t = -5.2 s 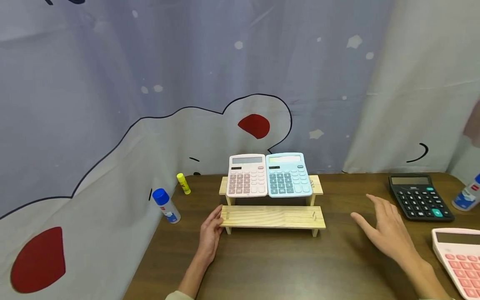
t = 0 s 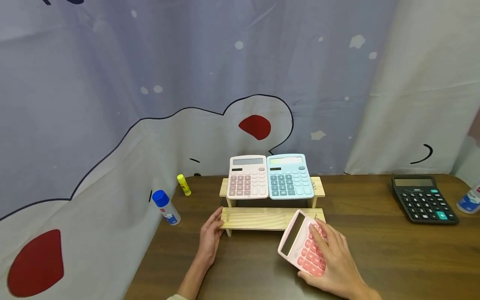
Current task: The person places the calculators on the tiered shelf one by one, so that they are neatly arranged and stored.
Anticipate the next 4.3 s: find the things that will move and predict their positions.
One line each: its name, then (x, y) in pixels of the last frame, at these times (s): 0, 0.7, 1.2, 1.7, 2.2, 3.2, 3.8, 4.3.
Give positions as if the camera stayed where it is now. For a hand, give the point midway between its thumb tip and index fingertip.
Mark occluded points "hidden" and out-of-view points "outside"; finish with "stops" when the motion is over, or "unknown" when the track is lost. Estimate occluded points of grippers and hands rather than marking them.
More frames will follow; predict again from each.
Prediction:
pink calculator with bright pink keys: (306, 245) (281, 242) (269, 236) (262, 231) (262, 232) (260, 233) (258, 232) (255, 231)
right hand: (300, 247) (276, 246) (266, 239) (260, 234) (262, 237) (261, 246) (263, 241) (262, 240)

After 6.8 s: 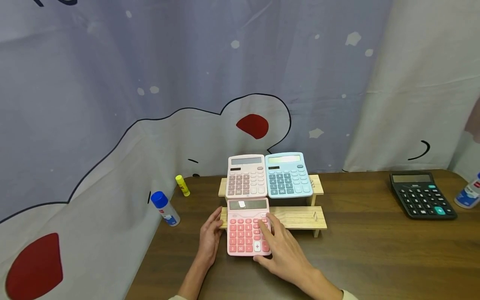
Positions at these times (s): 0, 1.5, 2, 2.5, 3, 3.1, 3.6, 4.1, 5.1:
black calculator: (421, 195) (421, 195) (421, 195) (421, 195) (421, 195) (421, 195) (421, 196) (420, 195) (408, 203)
right hand: (253, 238) (274, 222) (305, 221) (332, 208) (377, 200) (388, 199) (418, 200) (418, 201) (406, 208)

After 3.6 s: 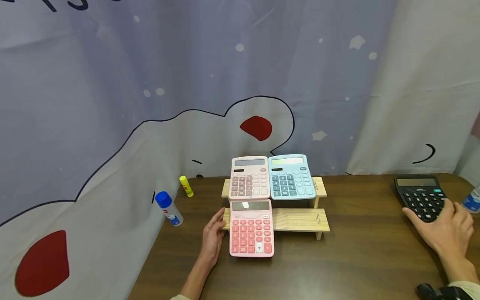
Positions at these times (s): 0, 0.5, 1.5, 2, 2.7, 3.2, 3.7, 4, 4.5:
black calculator: (426, 199) (425, 199) (412, 206) (396, 212) (381, 213) (362, 223) (349, 235) (346, 236) (337, 240)
right hand: (423, 204) (423, 205) (410, 212) (395, 214) (379, 216) (361, 227) (347, 240) (345, 242) (337, 246)

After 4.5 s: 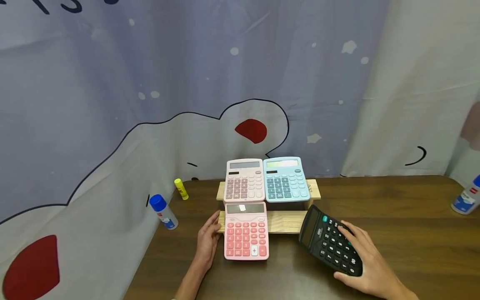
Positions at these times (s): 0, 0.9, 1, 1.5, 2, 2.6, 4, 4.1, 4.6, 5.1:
black calculator: (331, 242) (314, 237) (312, 237) (306, 238) (308, 234) (302, 232) (294, 229) stops
right hand: (331, 248) (315, 243) (313, 243) (306, 246) (309, 244) (304, 245) (296, 243) (295, 243) (293, 247) (295, 252)

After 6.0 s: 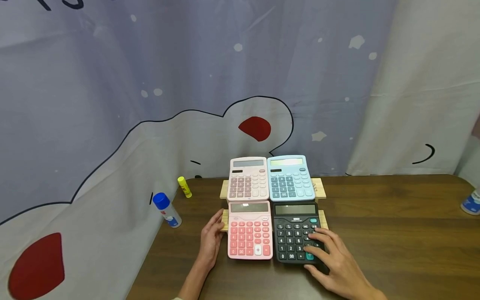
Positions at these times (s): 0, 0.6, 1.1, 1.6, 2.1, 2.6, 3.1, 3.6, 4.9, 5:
black calculator: (298, 233) (298, 232) (298, 243) (303, 243) (304, 242) (305, 240) (305, 240) (305, 239) (303, 235) (303, 234)
right hand: (301, 256) (301, 256) (297, 252) (296, 255) (299, 251) (300, 246) (305, 247) (306, 250) (302, 251) (302, 251)

